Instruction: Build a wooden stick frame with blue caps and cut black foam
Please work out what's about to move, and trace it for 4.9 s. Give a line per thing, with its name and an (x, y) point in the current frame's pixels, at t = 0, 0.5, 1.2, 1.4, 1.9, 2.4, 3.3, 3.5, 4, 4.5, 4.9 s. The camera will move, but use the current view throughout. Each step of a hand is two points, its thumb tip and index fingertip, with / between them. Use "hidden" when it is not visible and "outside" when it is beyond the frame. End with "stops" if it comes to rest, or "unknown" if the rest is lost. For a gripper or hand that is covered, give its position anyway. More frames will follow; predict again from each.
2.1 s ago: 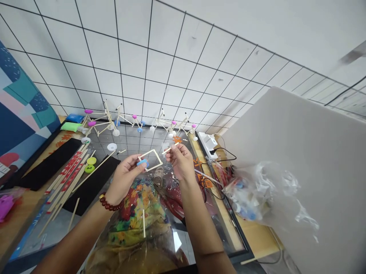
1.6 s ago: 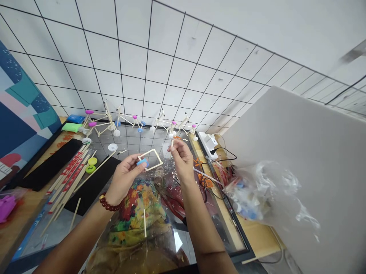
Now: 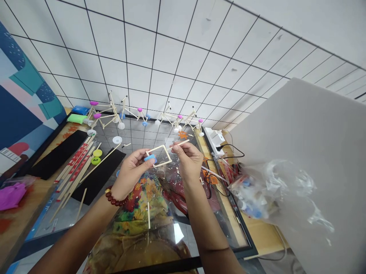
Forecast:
wooden stick frame with blue cap: (159, 157) (159, 157) (160, 157) (160, 158) (161, 158) (160, 158) (151, 153) (150, 154) (153, 163) (152, 165) (152, 166)
short wooden stick: (179, 145) (179, 144) (177, 144) (177, 144) (177, 144) (176, 144) (168, 146) (169, 146) (164, 150) (162, 151) (161, 151)
left hand: (155, 160)/(153, 152) (156, 160)/(153, 152) (158, 161)/(155, 153) (158, 162)/(156, 154) (159, 163)/(156, 154) (158, 162)/(156, 153) (149, 155)/(148, 148) (149, 155)/(147, 147) (152, 156)/(154, 157) (152, 157)/(153, 160) (152, 157)/(151, 161)
right hand: (173, 146)/(174, 147) (173, 145)/(174, 146) (173, 146)/(171, 145) (172, 146)/(171, 146) (172, 145)/(171, 146) (174, 145)/(172, 140) (167, 146)/(168, 144) (166, 146)/(167, 146) (160, 151)/(160, 150) (159, 152)/(158, 152) (157, 152)/(157, 153)

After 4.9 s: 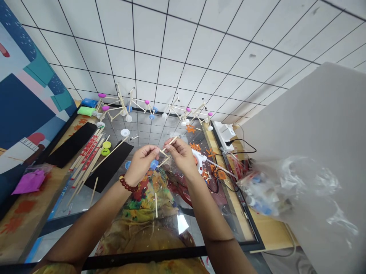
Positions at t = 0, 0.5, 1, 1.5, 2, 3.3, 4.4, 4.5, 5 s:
wooden stick frame with blue cap: (160, 158) (161, 158) (160, 157) (159, 158) (157, 155) (148, 162) (157, 178) stops
short wooden stick: (170, 144) (170, 144) (170, 142) (169, 144) (165, 145) (159, 159) (171, 175) stops
left hand: (160, 149)/(159, 153) (161, 149)/(160, 153) (160, 148)/(160, 150) (162, 150)/(161, 151) (157, 149)/(156, 150) (152, 155)/(153, 158) (165, 173)/(166, 166) (164, 181)/(165, 165) (160, 183)/(163, 167)
right hand: (166, 145)/(166, 145) (165, 146)/(164, 145) (168, 144)/(166, 138) (165, 146)/(165, 144) (162, 147)/(161, 147) (160, 160)/(158, 161) (171, 177)/(166, 176) stops

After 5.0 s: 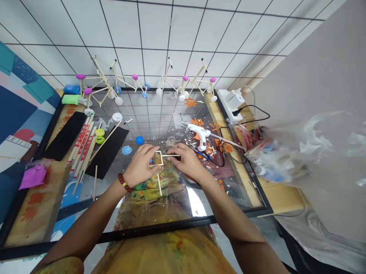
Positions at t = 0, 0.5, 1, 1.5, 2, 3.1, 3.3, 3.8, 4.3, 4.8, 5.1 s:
wooden stick frame with blue cap: (156, 158) (158, 157) (160, 158) (165, 157) (165, 157) (144, 154) (147, 154) (160, 160) stops
short wooden stick: (171, 155) (171, 154) (173, 155) (178, 154) (178, 155) (159, 144) (162, 146) (173, 155) stops
short wooden stick: (159, 185) (159, 185) (159, 185) (159, 185) (159, 185) (159, 185) (159, 185) (159, 185) (159, 185) (163, 186) (171, 185)
left hand: (160, 165)/(162, 148) (160, 164)/(161, 147) (163, 165)/(164, 148) (169, 163)/(170, 146) (169, 164)/(171, 147) (152, 158)/(142, 140) (153, 159)/(148, 141) (165, 166)/(165, 146) stops
right hand: (170, 158)/(166, 155) (174, 154)/(171, 156) (174, 156)/(170, 155) (181, 154)/(176, 155) (180, 155)/(175, 156) (162, 143)/(155, 145) (162, 146)/(156, 146) (174, 158)/(168, 152) (179, 180)/(177, 181) (169, 189)/(170, 189) (177, 189)/(175, 192)

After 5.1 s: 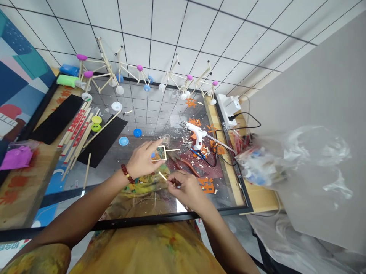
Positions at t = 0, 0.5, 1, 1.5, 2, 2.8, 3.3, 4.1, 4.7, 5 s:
short wooden stick: (165, 179) (178, 169) (185, 163) (186, 132) (185, 139) (183, 152) (178, 161) (174, 150) stops
right hand: (171, 183)/(169, 185) (180, 171)/(177, 163) (188, 165)/(185, 159) (194, 145)/(189, 143) (183, 129)/(183, 130) (183, 149)/(182, 143) (185, 160)/(181, 161) (184, 151)/(178, 149) stops

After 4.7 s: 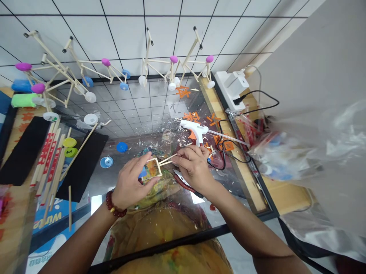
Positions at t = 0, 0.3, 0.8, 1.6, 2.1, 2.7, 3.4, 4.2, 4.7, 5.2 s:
left hand: (156, 176)/(153, 152) (156, 176)/(152, 153) (156, 175)/(153, 152) (155, 176)/(152, 153) (156, 175)/(152, 153) (156, 175)/(152, 154) (156, 175)/(153, 154) (157, 178)/(156, 159) stops
right hand: (180, 161)/(171, 161) (177, 161)/(171, 159) (188, 157)/(181, 152) (179, 162)/(167, 152) (175, 163)/(163, 157) (168, 164)/(162, 160) (169, 164)/(163, 161) (169, 168)/(163, 166) stops

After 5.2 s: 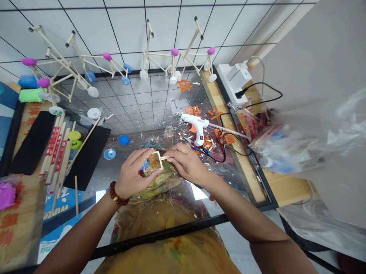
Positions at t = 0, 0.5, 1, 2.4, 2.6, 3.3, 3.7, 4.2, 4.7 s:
wooden stick frame with blue cap: (152, 162) (152, 163) (153, 163) (151, 162) (151, 163) (134, 180) (127, 183) (138, 176) (135, 176)
short wooden stick: (168, 157) (167, 157) (167, 157) (167, 157) (167, 158) (152, 174) (142, 176) (147, 166) (140, 164)
short wooden stick: (168, 159) (167, 160) (167, 160) (167, 159) (167, 159) (153, 176) (143, 178) (150, 168) (144, 166)
left hand: (158, 169)/(157, 150) (159, 169)/(157, 150) (158, 169)/(157, 150) (157, 169)/(156, 149) (157, 168)/(156, 147) (141, 185)/(141, 163) (134, 186)/(129, 167) (148, 179)/(137, 160) (140, 178)/(135, 161)
right hand: (169, 159)/(164, 157) (169, 159)/(164, 158) (168, 160)/(164, 158) (169, 159)/(165, 157) (169, 159)/(164, 157) (155, 177)/(150, 173) (142, 182)/(136, 175) (143, 176)/(137, 160) (139, 174)/(131, 162)

